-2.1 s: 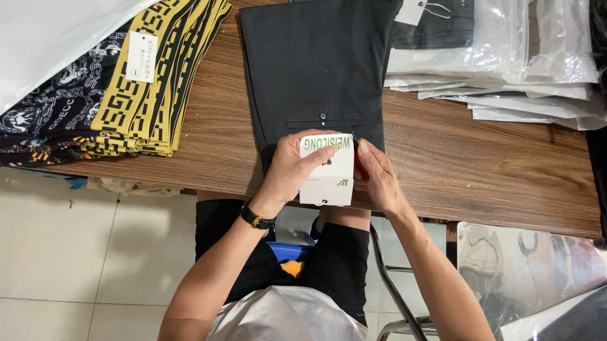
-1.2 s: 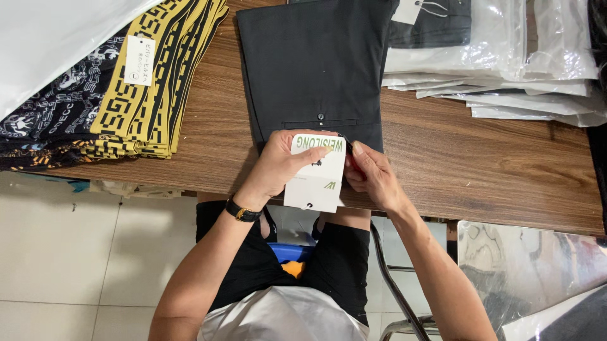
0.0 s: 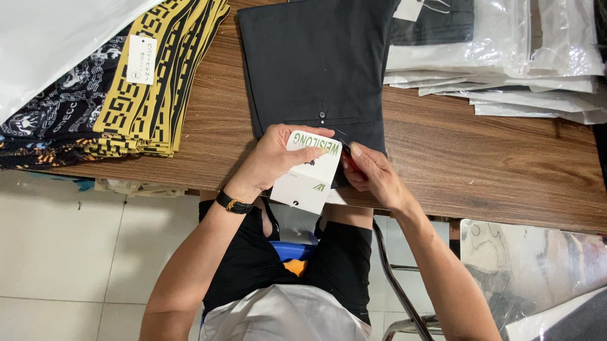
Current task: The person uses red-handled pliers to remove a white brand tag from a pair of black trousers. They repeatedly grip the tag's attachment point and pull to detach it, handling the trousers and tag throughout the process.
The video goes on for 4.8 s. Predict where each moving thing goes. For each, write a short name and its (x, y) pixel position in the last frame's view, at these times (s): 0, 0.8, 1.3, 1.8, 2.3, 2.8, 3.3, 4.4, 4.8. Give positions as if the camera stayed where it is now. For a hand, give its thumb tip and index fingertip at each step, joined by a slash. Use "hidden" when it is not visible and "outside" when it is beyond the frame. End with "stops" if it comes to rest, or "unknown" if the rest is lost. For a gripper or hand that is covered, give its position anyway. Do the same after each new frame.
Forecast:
white WEISILONG brand tag: (307, 171) (307, 172) (307, 173) (304, 172) (302, 172) (298, 171) (288, 169) (277, 163) (288, 168)
red-handled pliers: (350, 161) (350, 161) (349, 162) (348, 163) (347, 163) (345, 166) (382, 151) (415, 248) (345, 87)
left hand: (322, 151)/(332, 135) (321, 152)/(333, 136) (322, 153)/(333, 137) (320, 153)/(331, 137) (320, 155)/(331, 138) (317, 156)/(329, 138) (299, 151)/(306, 144) (275, 129)/(281, 135) (284, 135)/(290, 146)
right hand: (357, 147)/(350, 171) (356, 146)/(350, 171) (354, 148)/(350, 171) (355, 149)/(349, 173) (353, 150)/(349, 174) (351, 152)/(348, 176) (390, 138)/(365, 154) (428, 221)/(400, 225) (349, 63)/(341, 96)

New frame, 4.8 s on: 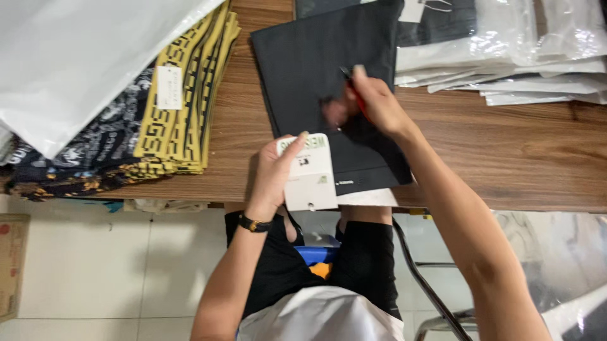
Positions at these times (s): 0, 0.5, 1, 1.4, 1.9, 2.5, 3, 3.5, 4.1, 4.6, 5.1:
white WEISILONG brand tag: (307, 172) (313, 171) (317, 178) (334, 204) (361, 144) (354, 136) (351, 139) (352, 152) (328, 175) (327, 154) (320, 146)
red-handled pliers: (355, 92) (389, 138) (425, 188) (391, 203) (411, 167) (392, 168) (400, 167) (392, 156) (378, 173) (383, 170) (385, 171)
left hand: (301, 141)/(307, 152) (261, 135)/(303, 146) (312, 156)/(319, 153) (320, 152)/(336, 191) (316, 137)/(352, 126) (335, 154)/(334, 149) (336, 160)/(342, 155) (332, 172)/(343, 162) (334, 202)/(331, 170) (333, 186)/(315, 175) (323, 175)/(309, 166)
right hand: (357, 69)/(351, 100) (424, 242)/(421, 240) (396, 192)/(415, 201) (371, 228)/(361, 194) (377, 165)/(401, 179) (364, 169)/(384, 181) (371, 171)/(388, 181) (358, 162)/(384, 169) (352, 177)/(376, 187) (361, 173)/(357, 175) (363, 170)/(363, 177)

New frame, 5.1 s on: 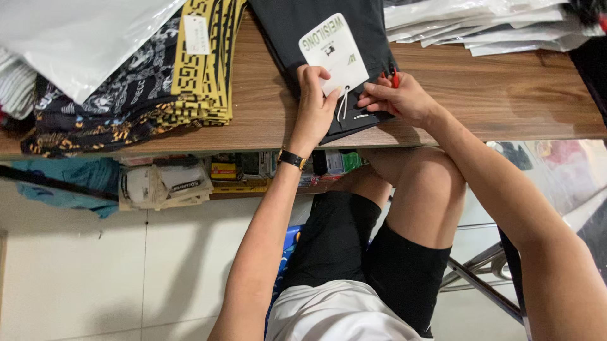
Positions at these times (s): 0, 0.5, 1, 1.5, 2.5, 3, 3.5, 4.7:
white WEISILONG brand tag: (334, 54) (334, 56) (333, 51) (342, 68) (353, 83) stops
red-handled pliers: (394, 79) (390, 79) (390, 76) (388, 84) (391, 87) (392, 89) (392, 87) (408, 66)
left hand: (338, 88)/(325, 76) (331, 87)/(302, 53) (331, 79)/(327, 71) (344, 83)/(340, 72) (348, 74)/(348, 86) (346, 64)/(352, 71) (351, 60)/(352, 73) (348, 78)/(352, 79)
right hand: (373, 83)/(373, 91) (368, 86)/(384, 90) (368, 88)/(386, 93) (367, 95)/(384, 100) (370, 99)/(396, 98) (370, 98)/(394, 97) (371, 98)/(395, 97) (412, 51)/(401, 76)

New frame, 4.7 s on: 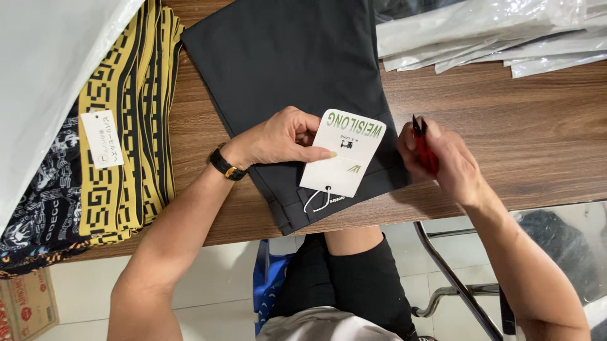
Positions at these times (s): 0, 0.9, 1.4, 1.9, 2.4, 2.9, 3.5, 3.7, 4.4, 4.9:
white WEISILONG brand tag: (342, 153) (344, 153) (340, 150) (341, 151) (341, 153) (336, 155) (328, 154) stops
red-handled pliers: (424, 144) (398, 139) (395, 136) (393, 136) (392, 136) (392, 135) (390, 142) (392, 148) stops
right hand: (433, 125)/(413, 152) (401, 120)/(381, 135) (399, 121)/(371, 117) (398, 120)/(370, 120) (398, 120)/(369, 118) (396, 120)/(370, 127) (392, 131)/(368, 129) stops

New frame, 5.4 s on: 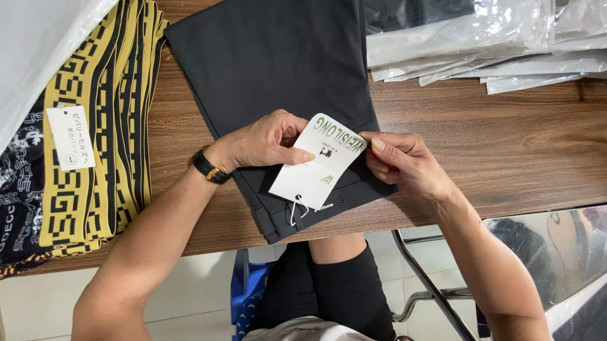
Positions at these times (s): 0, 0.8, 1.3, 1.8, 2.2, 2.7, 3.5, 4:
white WEISILONG brand tag: (318, 161) (316, 163) (314, 168) (316, 169) (316, 167) (316, 168) (314, 169) (315, 174)
left hand: (312, 160)/(322, 154) (317, 153)/(327, 150) (318, 158)/(322, 156) (319, 160)/(333, 151) (319, 159)/(331, 148) (319, 159)/(330, 151) (323, 149)/(331, 148) (326, 155)/(328, 156)
right hand: (377, 142)/(354, 139) (378, 140)/(353, 138) (372, 145)/(351, 143) (371, 146)/(349, 146) (375, 144)/(352, 141) (372, 145)/(351, 142) (369, 148)/(349, 145) (365, 151)/(347, 148)

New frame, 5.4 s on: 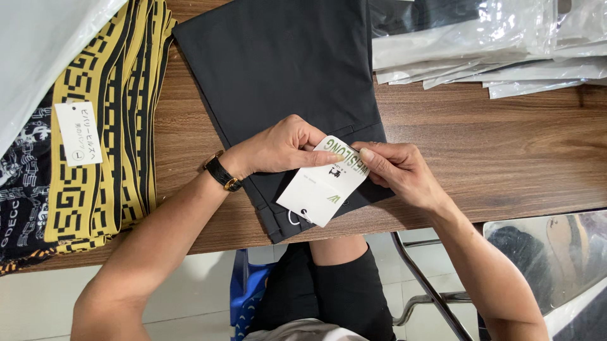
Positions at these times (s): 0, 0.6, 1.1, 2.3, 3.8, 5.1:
white WEISILONG brand tag: (323, 181) (326, 184) (326, 185) (324, 189) stops
left hand: (335, 162)/(331, 167) (337, 165)/(333, 170) (338, 166)/(333, 170) (337, 169)/(334, 173) (340, 172)/(332, 176) (342, 175)/(333, 178)
right hand: (366, 155)/(349, 150) (364, 156)/(349, 152) (362, 156)/(347, 153) (362, 161)/(346, 153) (355, 166)/(345, 154) (354, 166)/(346, 154)

